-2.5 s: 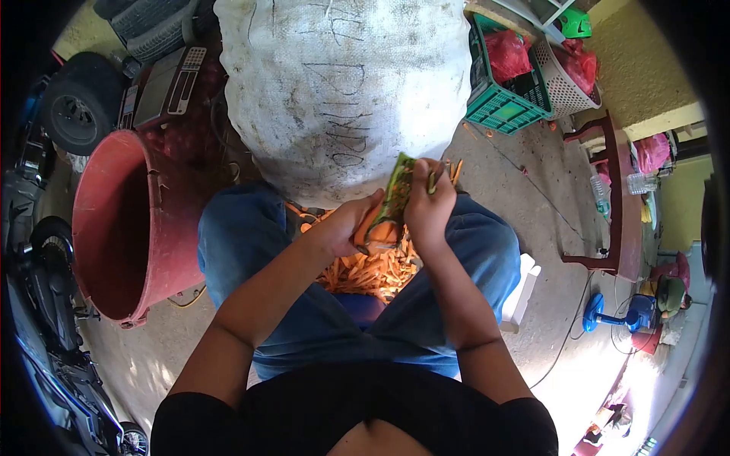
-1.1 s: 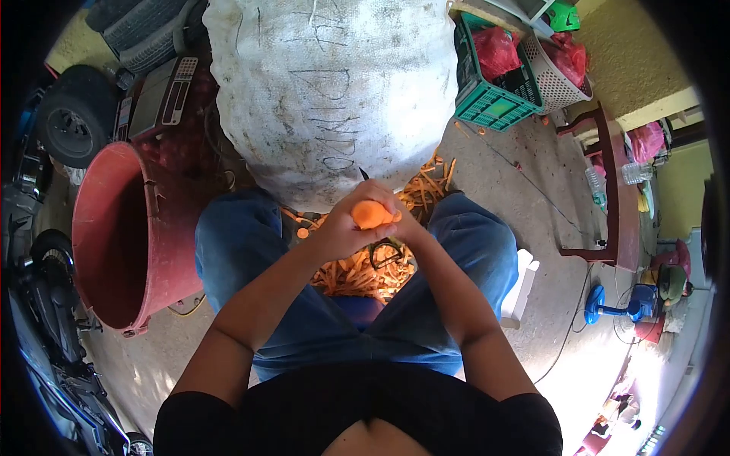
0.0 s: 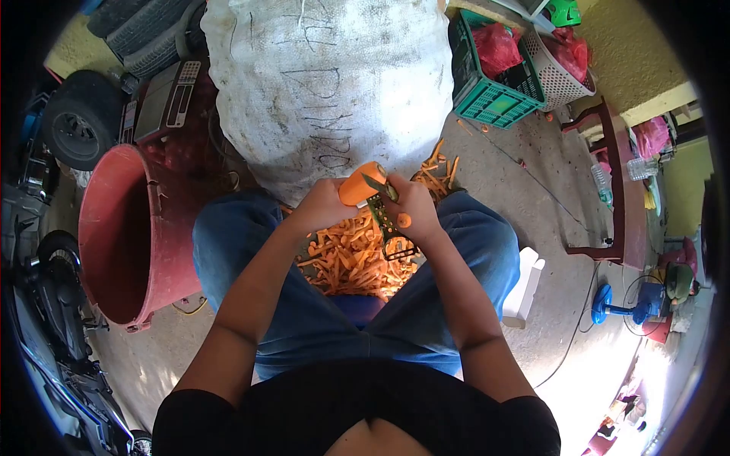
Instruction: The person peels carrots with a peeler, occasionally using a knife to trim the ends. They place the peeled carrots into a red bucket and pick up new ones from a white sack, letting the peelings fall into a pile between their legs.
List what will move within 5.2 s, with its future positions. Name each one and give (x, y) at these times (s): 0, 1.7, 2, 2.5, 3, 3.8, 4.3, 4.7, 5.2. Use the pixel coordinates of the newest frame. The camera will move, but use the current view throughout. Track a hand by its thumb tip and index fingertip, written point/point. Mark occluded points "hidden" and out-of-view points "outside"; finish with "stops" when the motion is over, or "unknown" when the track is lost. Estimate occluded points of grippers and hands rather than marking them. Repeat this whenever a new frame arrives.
orange carrot: hidden hidden hidden hidden hidden hidden (295, 24) (363, 181) (364, 195)
green vegetable peeler: (389, 227) (391, 213) (381, 217) (385, 211) (387, 214) (385, 213) (405, 194) (431, 173) (433, 165)
small knife: (382, 188) (376, 180) (362, 184) (363, 178) (368, 181) (365, 180) (418, 156) (460, 138) (473, 141)
left hand: (357, 209)/(355, 197) (141, 74)/(148, 65) outside outside outside outside (251, 19)/(279, 16) (336, 168)/(373, 171) (347, 176)/(384, 180)
right hand: (383, 193)/(389, 189) (385, 188)/(387, 179) (377, 193)/(379, 184) (381, 190)/(383, 180) (383, 191)/(385, 182) (380, 191)/(383, 180) (402, 165)/(402, 163) (444, 141)/(435, 144) (456, 137)/(446, 139)

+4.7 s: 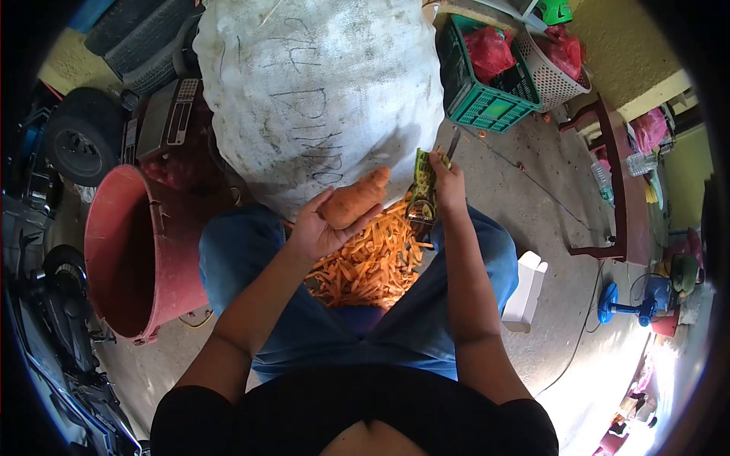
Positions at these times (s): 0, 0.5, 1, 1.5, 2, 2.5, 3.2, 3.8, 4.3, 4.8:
orange carrot: (355, 198) (355, 211) (355, 214) (371, 239) (362, 232) (360, 233) (366, 232) (369, 234) (361, 235) (358, 236)
green vegetable peeler: (423, 186) (425, 177) (391, 186) (415, 176) (382, 190) (361, 206) (393, 183) (396, 182) (360, 206) (362, 207)
small knife: (451, 149) (464, 151) (428, 155) (417, 160) (405, 165) (392, 171) (415, 161) (432, 153) (393, 172) (399, 174)
left hand: (327, 187)/(364, 188) (339, 193)/(374, 196) (344, 193)/(365, 201) (356, 210)/(375, 226) (353, 208)/(374, 218) (347, 200)/(369, 207) (358, 214)/(376, 225) (352, 213)/(371, 224) (351, 203)/(373, 208) (351, 200)/(374, 209)
right hand: (434, 153)/(426, 156) (447, 148)/(438, 150) (410, 156)/(399, 163) (435, 151)/(430, 160) (410, 157)/(408, 164) (379, 168)/(382, 173) (417, 153)/(416, 160) (419, 153)/(416, 161) (383, 168)/(384, 173) (384, 168)/(383, 174)

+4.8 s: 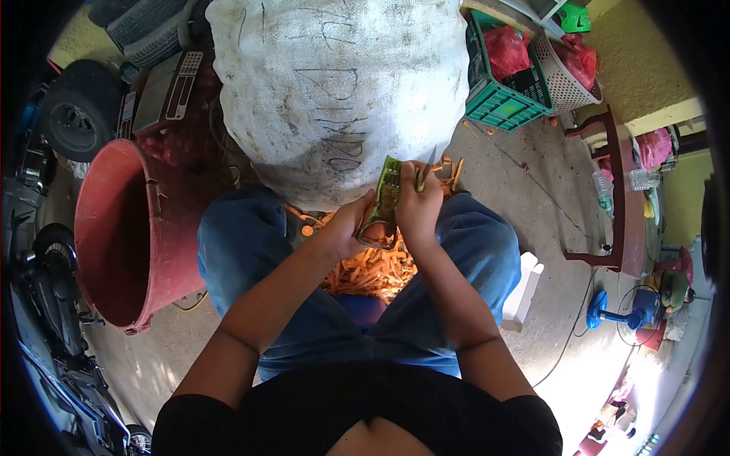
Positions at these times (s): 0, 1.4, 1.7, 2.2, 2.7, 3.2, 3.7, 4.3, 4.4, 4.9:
green vegetable peeler: (384, 199) (450, 168) (381, 203) (380, 204) (383, 204) (390, 199) (415, 180) (392, 198) (385, 202) (387, 203)
small knife: (427, 169) (499, 150) (416, 175) (418, 176) (422, 180) (439, 174) (466, 160) (441, 171) (423, 174) (430, 175)
left hand: (371, 190)/(395, 202) (383, 205)/(398, 217) (368, 193)/(390, 205) (367, 191)/(389, 203) (371, 194)/(396, 202) (372, 195)/(396, 206) (370, 194)/(391, 207) (374, 196)/(395, 203) stops
right hand: (412, 161)/(409, 166) (476, 143)/(465, 151) (409, 162)/(408, 168) (409, 167)/(406, 171) (417, 163)/(414, 168) (421, 162)/(417, 166) (440, 155)/(433, 159) (424, 160)/(419, 163) (412, 162)/(411, 164) (416, 163)/(412, 169)

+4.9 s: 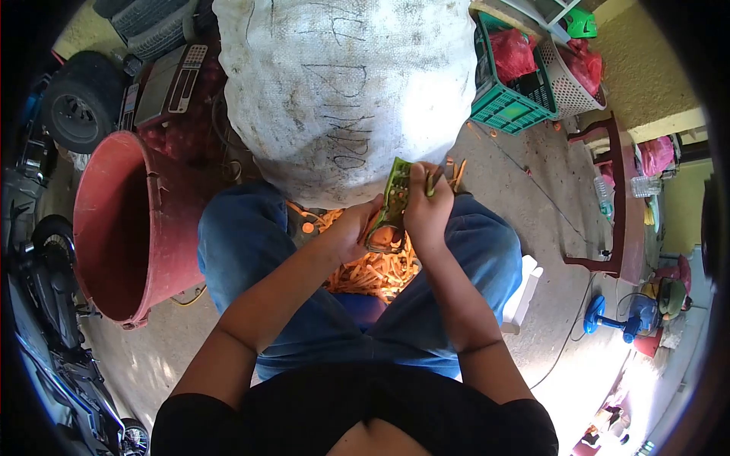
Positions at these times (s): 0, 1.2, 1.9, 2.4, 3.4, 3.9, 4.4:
orange carrot: (382, 231) (378, 222) (378, 227) (378, 226) (387, 225) (384, 197) (370, 190)
green vegetable peeler: (392, 203) (443, 176) (391, 202) (458, 181) (415, 237) (399, 227) (393, 235)
small knife: (436, 176) (491, 158) (434, 178) (500, 156) (408, 196) (414, 172) (386, 195)
left hand: (380, 195)/(401, 207) (376, 198)/(393, 214) (378, 194)/(398, 206) (387, 208)/(394, 219) (398, 249)/(403, 218) (377, 215)/(372, 186) (368, 207)/(363, 183)
right hand: (422, 164)/(418, 169) (469, 149)/(457, 155) (424, 164)/(420, 168) (484, 152)/(477, 156) (397, 195)/(400, 194) (395, 188)/(390, 184) (392, 203)/(397, 198)

